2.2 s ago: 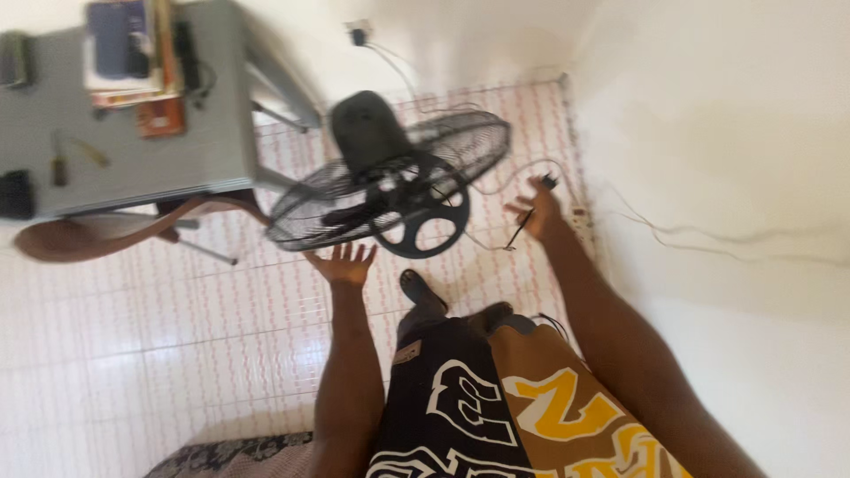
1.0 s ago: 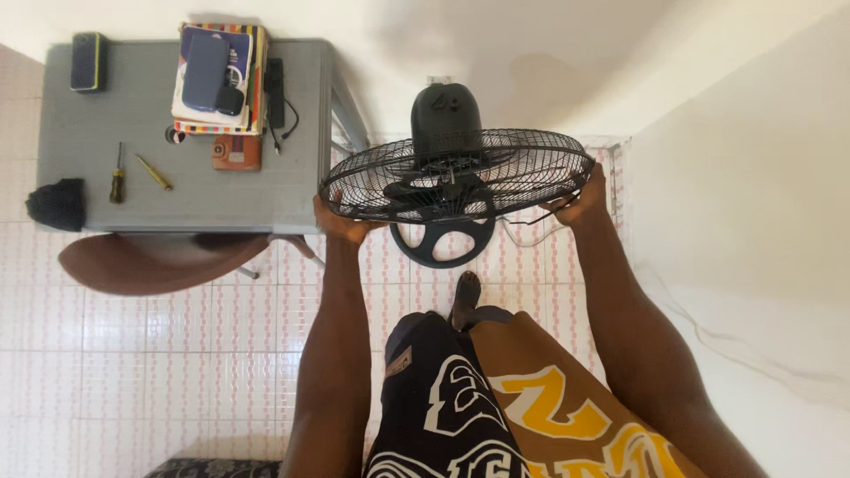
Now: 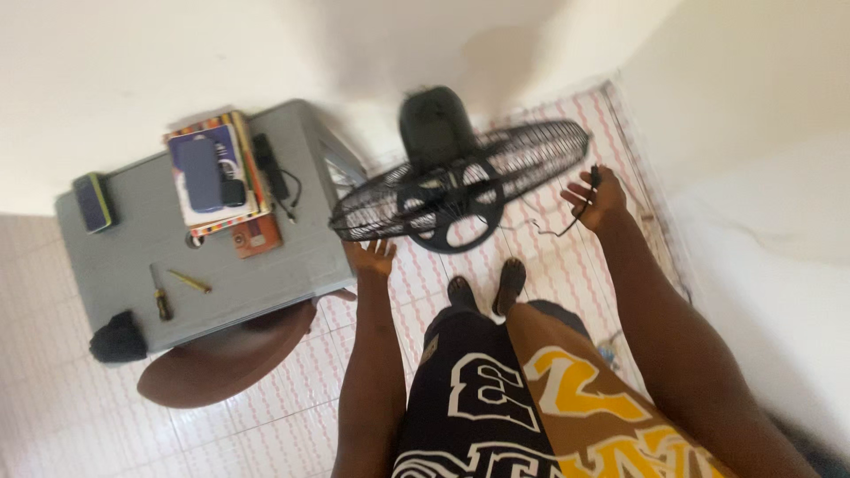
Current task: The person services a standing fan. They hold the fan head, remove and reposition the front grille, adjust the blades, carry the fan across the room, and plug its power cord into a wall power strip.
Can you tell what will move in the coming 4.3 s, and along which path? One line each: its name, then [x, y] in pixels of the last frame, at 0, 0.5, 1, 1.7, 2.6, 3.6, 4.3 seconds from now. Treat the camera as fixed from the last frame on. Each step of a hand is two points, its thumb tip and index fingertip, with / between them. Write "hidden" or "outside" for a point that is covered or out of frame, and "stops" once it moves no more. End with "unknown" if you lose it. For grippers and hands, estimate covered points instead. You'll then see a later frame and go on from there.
black power cord with plug: [576, 216] [629, 300] [658, 311] [648, 272] [631, 278] stops
left hand: [336, 226]/[356, 220] [546, 257]/[531, 250] [671, 326]/[662, 317] [628, 263]/[625, 262] [607, 267]/[602, 266] [608, 266]/[603, 266] [608, 270]/[609, 270]
right hand: [601, 160]/[578, 169] [649, 260]/[640, 264] [728, 303]/[728, 294] [692, 269]/[692, 269] [674, 276]/[675, 275] stops

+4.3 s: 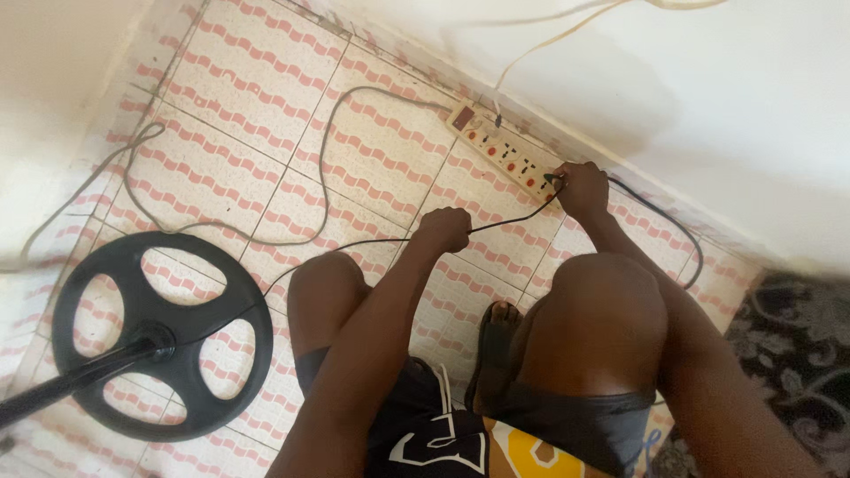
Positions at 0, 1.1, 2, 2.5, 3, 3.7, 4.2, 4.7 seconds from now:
left hand: [460, 239]/[464, 236] [461, 235]/[468, 215] [465, 236]/[466, 214] [463, 233]/[466, 213] [459, 231]/[463, 213] [461, 232]/[466, 211] [479, 210]/[473, 181] [318, 362]/[310, 347]
right hand: [546, 175]/[549, 170] [548, 174]/[547, 169] [546, 176]/[546, 165] [547, 181]/[550, 163] [549, 186]/[556, 164] [547, 188]/[555, 159] [576, 156]/[587, 117] [565, 186]/[554, 155]

